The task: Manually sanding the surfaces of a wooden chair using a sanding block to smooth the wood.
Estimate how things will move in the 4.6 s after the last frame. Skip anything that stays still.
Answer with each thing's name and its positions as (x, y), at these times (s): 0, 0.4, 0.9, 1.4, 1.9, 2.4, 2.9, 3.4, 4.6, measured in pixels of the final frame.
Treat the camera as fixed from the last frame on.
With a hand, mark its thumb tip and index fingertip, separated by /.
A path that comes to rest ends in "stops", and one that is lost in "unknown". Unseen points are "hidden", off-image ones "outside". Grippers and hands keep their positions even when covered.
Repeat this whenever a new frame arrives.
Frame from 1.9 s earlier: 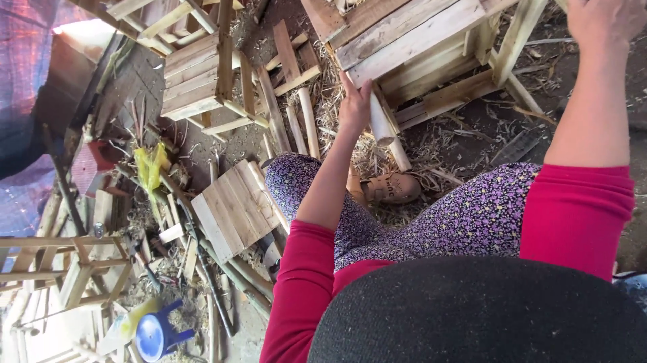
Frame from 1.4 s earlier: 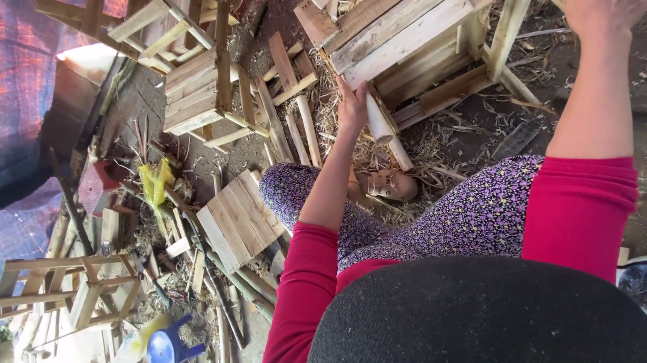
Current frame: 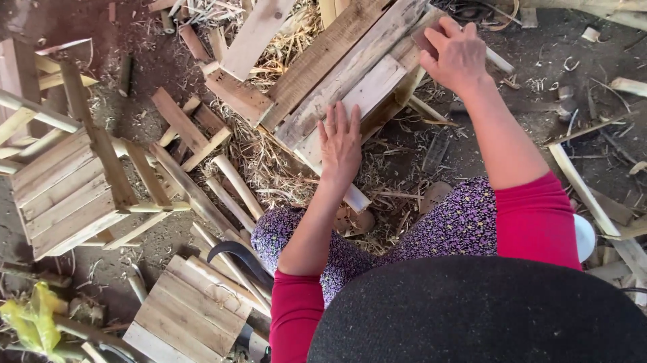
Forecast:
brown sanding pad: (427, 40) (431, 33) (436, 32) (442, 40) (456, 28) (460, 25) (485, 12) (467, 26) (443, 42)
left hand: (350, 140)/(354, 107) (350, 135)/(356, 107) (349, 137)/(356, 108) (349, 139)/(356, 109) (348, 142)/(357, 111) (351, 141)/(357, 112) (352, 152)/(360, 117) (361, 150)/(361, 118) (360, 153)/(359, 118)
right hand: (428, 50)/(429, 33) (432, 47)/(433, 30) (441, 52)/(435, 28) (449, 56)/(438, 31) (459, 45)/(455, 21) (458, 37)/(458, 16) (483, 21)/(480, 9) (470, 40)/(467, 20) (443, 55)/(438, 36)

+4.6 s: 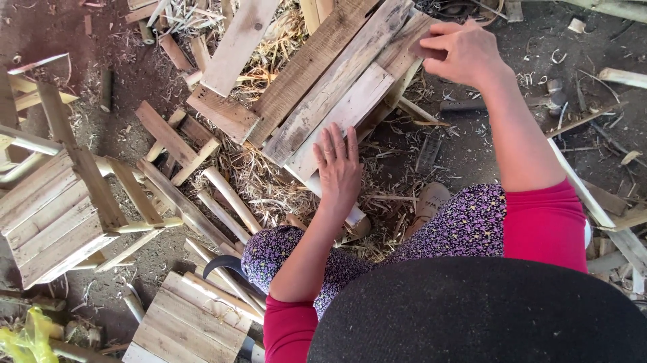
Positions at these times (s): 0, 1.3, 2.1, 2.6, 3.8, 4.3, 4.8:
brown sanding pad: (430, 47) (456, 1) (472, 52) (464, 49) hidden (449, 28) (451, 30)
left hand: (352, 163)/(349, 127) (358, 159)/(350, 124) (355, 155)/(344, 118) (353, 163)/(338, 135) (333, 176)/(289, 163) (333, 174)/(282, 166) (319, 176)/(287, 162)
right hand: (431, 60)/(424, 41) (439, 3)/(443, 14) (475, 66)/(469, 45) (470, 71)/(462, 46) unknown

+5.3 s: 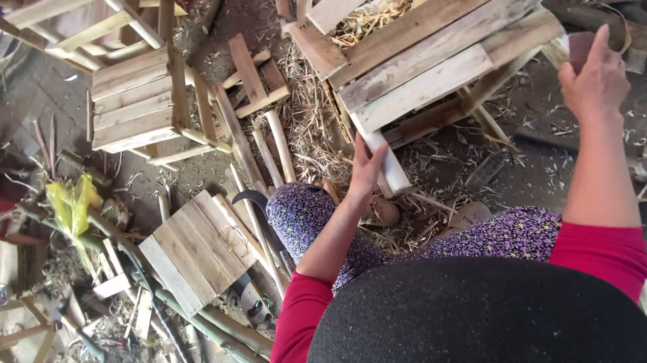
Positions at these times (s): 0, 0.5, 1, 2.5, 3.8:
large wooden chair: (420, 66) (423, 57) (421, 61) (447, 65) (455, 54)
brown sanding pad: (581, 48) (586, 45) (583, 52) (583, 83) (571, 199)
left hand: (384, 147)/(362, 123) (301, 56)/(285, 54) (301, 48)/(313, 53) (407, 27)/(401, 23) (414, 6)/outside
right hand: (570, 65)/(609, 27) (574, 60)/(608, 28) (572, 63)/(606, 33) (577, 73)/(589, 55) unknown

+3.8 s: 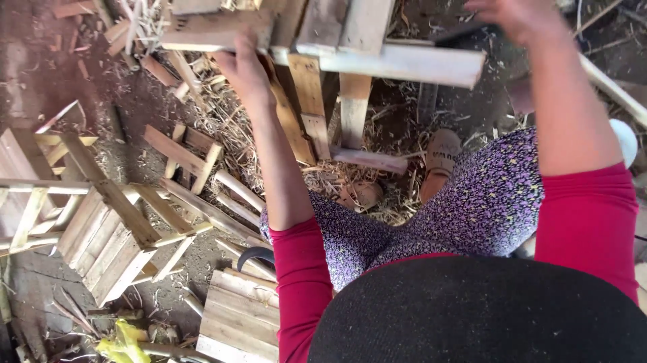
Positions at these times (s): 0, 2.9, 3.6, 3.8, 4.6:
large wooden chair: (318, 55) (321, 67) (417, 41) (429, 38) (394, 45)
left hand: (251, 39)/(230, 34) (215, 93)/(234, 88) (318, 44)/(318, 39) (319, 38)/(319, 30) (272, 70)/(264, 42)

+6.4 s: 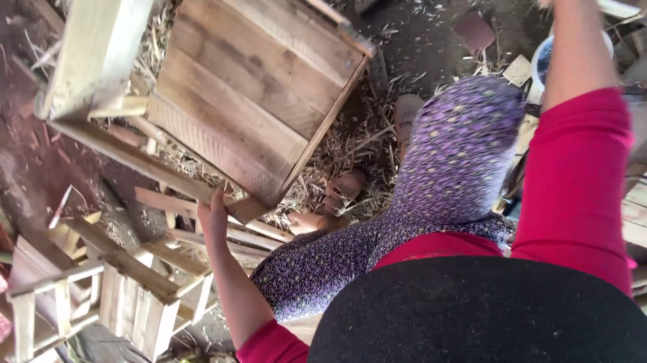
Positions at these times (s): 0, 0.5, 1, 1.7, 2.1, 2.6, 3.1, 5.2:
large wooden chair: (238, 96) (241, 96) (256, 114) (255, 119) (241, 137) (237, 134) (255, 135) (240, 132)
brown sanding pad: (473, 31) (477, 35) (468, 80) (450, 20) (200, 126) (174, 141) (214, 65) hidden
left hand: (226, 191)/(222, 193) (222, 199)/(230, 198) (215, 211)/(220, 209) (219, 211)/(223, 211) (205, 211)/(201, 206) (189, 211)/(186, 200) (179, 203)/(180, 190) (176, 211)/(175, 197)

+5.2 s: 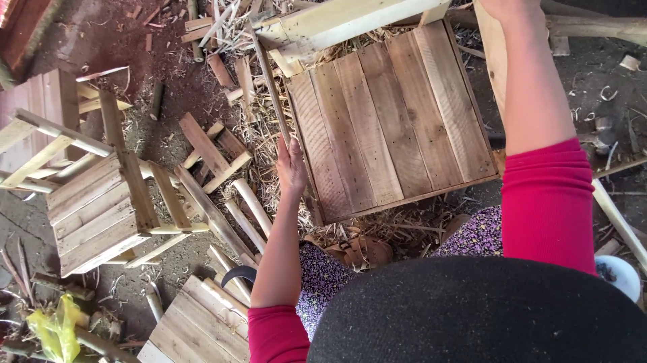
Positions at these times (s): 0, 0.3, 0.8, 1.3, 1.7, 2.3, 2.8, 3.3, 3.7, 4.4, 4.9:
brown sanding pad: hidden hidden hidden hidden (543, 81) (519, 74) (538, 87) (519, 111) (510, 112) (499, 107) (501, 76)
left hand: (293, 138)/(286, 129) (291, 139)/(284, 128) (298, 144)/(291, 135) (300, 136)/(288, 127) (306, 133)/(285, 122) (305, 135)/(282, 126) (310, 141)/(285, 129) (309, 141)/(284, 129) (309, 142)/(285, 130) (309, 142)/(284, 131) (312, 148)/(288, 136)

